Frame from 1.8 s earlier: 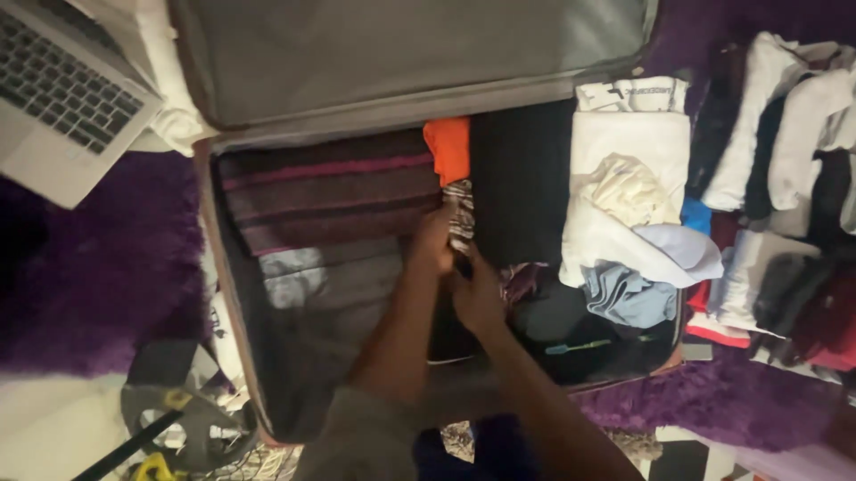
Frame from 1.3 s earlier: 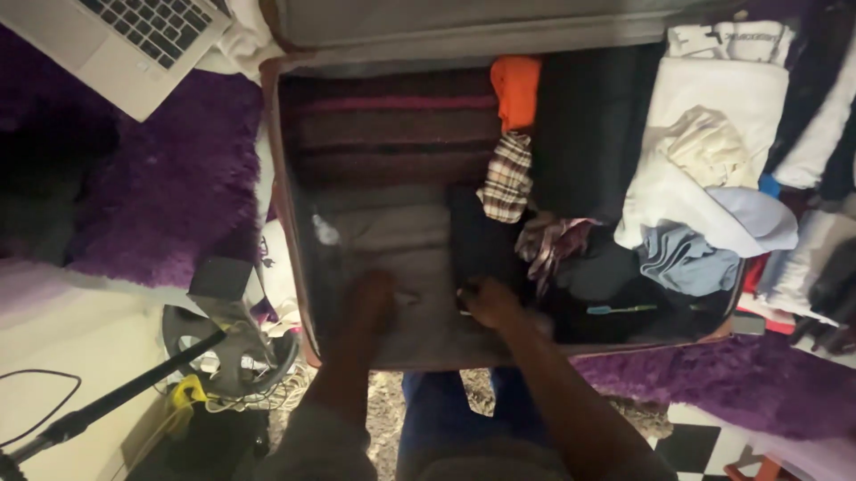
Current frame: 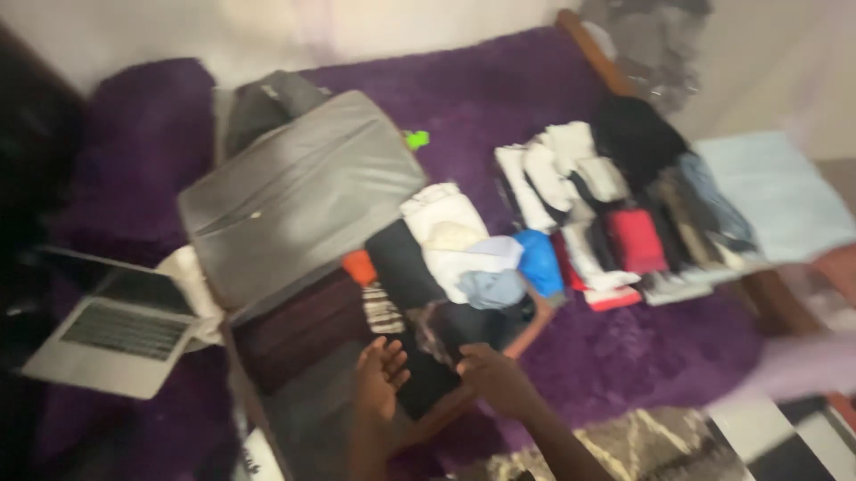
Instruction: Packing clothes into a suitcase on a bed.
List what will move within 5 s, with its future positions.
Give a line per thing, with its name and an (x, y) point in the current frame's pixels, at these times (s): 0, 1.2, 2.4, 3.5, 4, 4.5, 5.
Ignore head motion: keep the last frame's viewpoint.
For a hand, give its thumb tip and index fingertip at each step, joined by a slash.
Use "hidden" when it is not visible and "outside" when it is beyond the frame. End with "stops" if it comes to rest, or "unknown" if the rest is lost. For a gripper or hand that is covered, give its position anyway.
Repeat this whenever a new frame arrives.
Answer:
folded light blue jeans: (776, 195) (776, 195) (776, 195) (795, 222) (789, 217) (703, 283) (704, 228)
left hand: (376, 347)/(384, 340) (690, 334)/(684, 331) outside (809, 213)/(781, 213) outside (756, 267)/(705, 264) (763, 263)/(730, 246)
right hand: (470, 379)/(462, 358) (790, 419)/(773, 402) outside outside outside (843, 223)/(803, 210) outside/(845, 213)

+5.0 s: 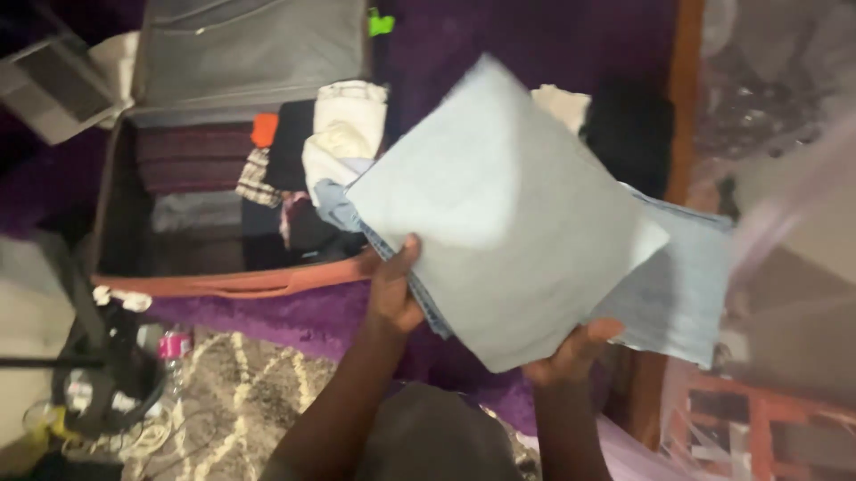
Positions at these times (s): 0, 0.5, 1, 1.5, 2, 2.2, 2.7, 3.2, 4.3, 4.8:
folded light blue jeans: (502, 216) (348, 256) (224, 204) (228, 256) (134, 156) (159, 175) (217, 217) (243, 234) (216, 205) (221, 210)
left hand: (413, 241)/(430, 219) (280, 241)/(306, 231) (69, 260)/(140, 223) (167, 260)/(194, 253) (114, 180)/(104, 163) (129, 168)/(124, 158) (171, 190)/(166, 185) (200, 235)/(194, 233) (183, 194)/(188, 173) (187, 213)/(192, 210)
right hand: (613, 331)/(565, 261) (369, 264)/(384, 242) (227, 250)/(260, 209) (227, 248)/(243, 235) (248, 198)/(258, 204) (244, 189)/(253, 195) (259, 218)/(267, 215) (264, 216)/(280, 209) (229, 208)/(237, 177) (257, 251)/(261, 246)

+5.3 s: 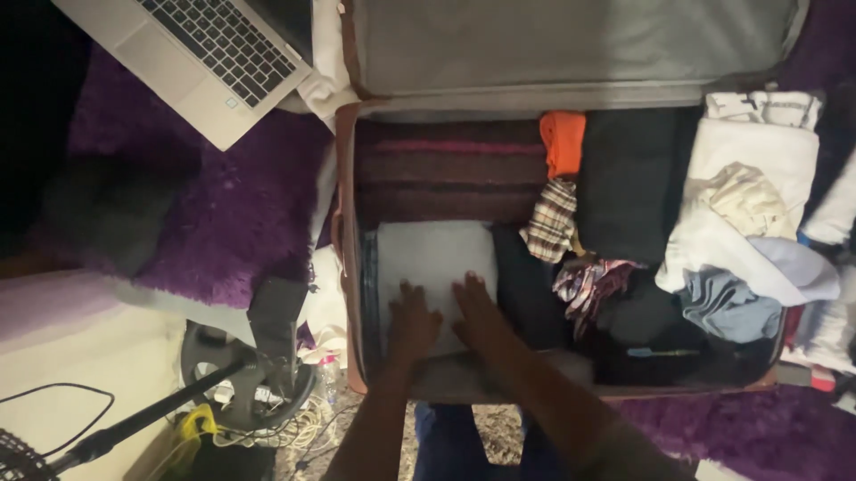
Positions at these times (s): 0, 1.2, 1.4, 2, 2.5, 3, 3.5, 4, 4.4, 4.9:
folded light blue jeans: (431, 285) (446, 324) stops
left hand: (434, 313)/(422, 287) outside outside outside outside outside outside outside outside outside
right hand: (458, 326)/(458, 285) outside outside outside outside outside outside outside outside outside

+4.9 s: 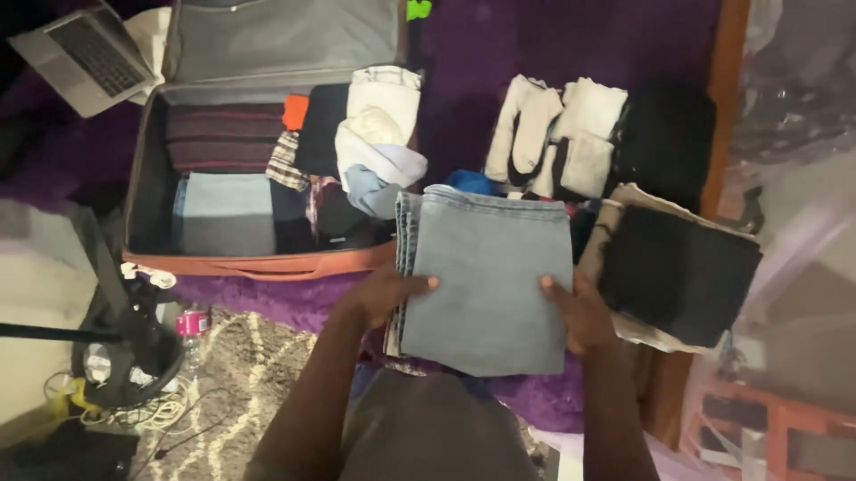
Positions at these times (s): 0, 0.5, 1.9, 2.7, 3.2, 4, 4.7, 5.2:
folded light blue jeans: (487, 281) (359, 256) (204, 166) (222, 183) (251, 206) (239, 196) (233, 183) (231, 176)
left hand: (433, 285)/(440, 267) (297, 243)/(305, 230) (179, 164)/(168, 144) (198, 174)/(202, 176) (223, 214)/(209, 208) (217, 216)/(200, 187) (234, 211)/(212, 201) (241, 184)/(220, 162)
right hand: (544, 280)/(547, 267) (398, 284)/(410, 271) (273, 198)/(292, 188) (291, 190)/(314, 179) (277, 198)/(281, 192) (279, 217)/(290, 201) (258, 202)/(240, 174) (248, 195)/(249, 146)

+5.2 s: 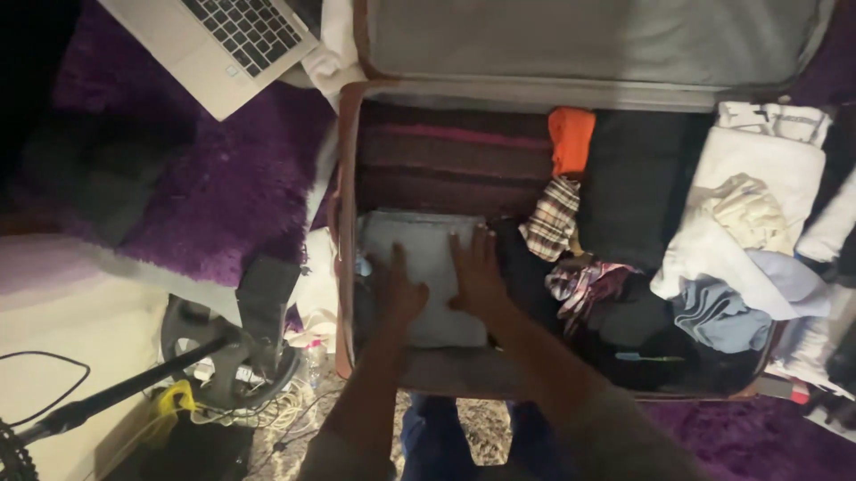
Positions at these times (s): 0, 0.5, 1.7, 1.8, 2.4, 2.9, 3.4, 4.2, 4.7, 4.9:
folded light blue jeans: (425, 278) (398, 316) stops
left hand: (429, 280)/(396, 239) (404, 293)/(375, 265) outside outside outside outside outside outside outside outside
right hand: (448, 306)/(454, 233) (468, 308)/(494, 257) outside outside outside outside outside outside outside outside

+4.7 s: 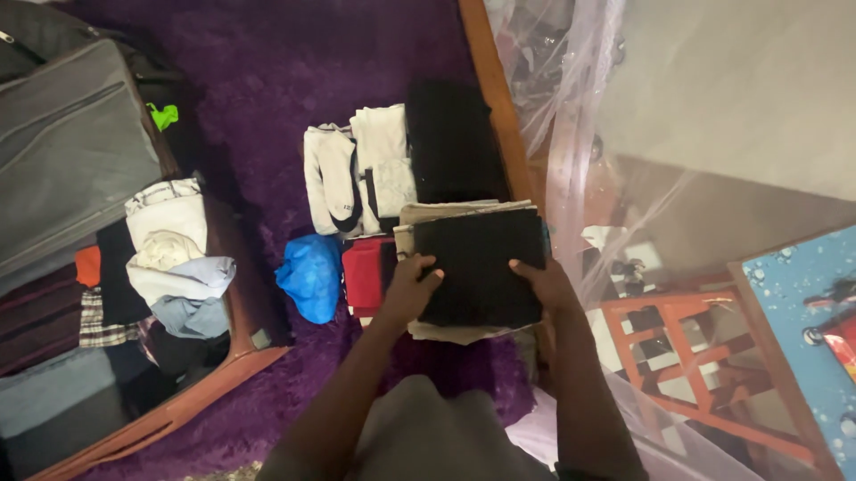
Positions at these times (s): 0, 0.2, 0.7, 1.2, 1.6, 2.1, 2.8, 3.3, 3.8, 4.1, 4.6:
folded black trousers: (479, 269) (482, 264) (449, 199) (394, 260) (397, 299) (362, 267) (350, 272) (362, 274) (296, 323) (259, 306) (200, 397)
left hand: (440, 275)/(431, 260) (425, 264)/(420, 254) (462, 298)/(417, 207) (330, 281)/(344, 260) (329, 286)/(328, 268) (333, 292)/(342, 274) (241, 329)/(276, 296) (232, 338)/(214, 311) (202, 361)/(192, 328) (150, 356)/(148, 338) (100, 461)/(112, 430)
right hand: (513, 264)/(520, 250) (513, 260)/(518, 242) (438, 263)/(466, 224) (436, 288)/(468, 244) (442, 304)/(443, 273) (335, 381)/(333, 329) (438, 280)/(402, 268) (332, 315)/(331, 284) (260, 334)/(267, 323) (243, 348)/(227, 350) (178, 395)/(171, 396)

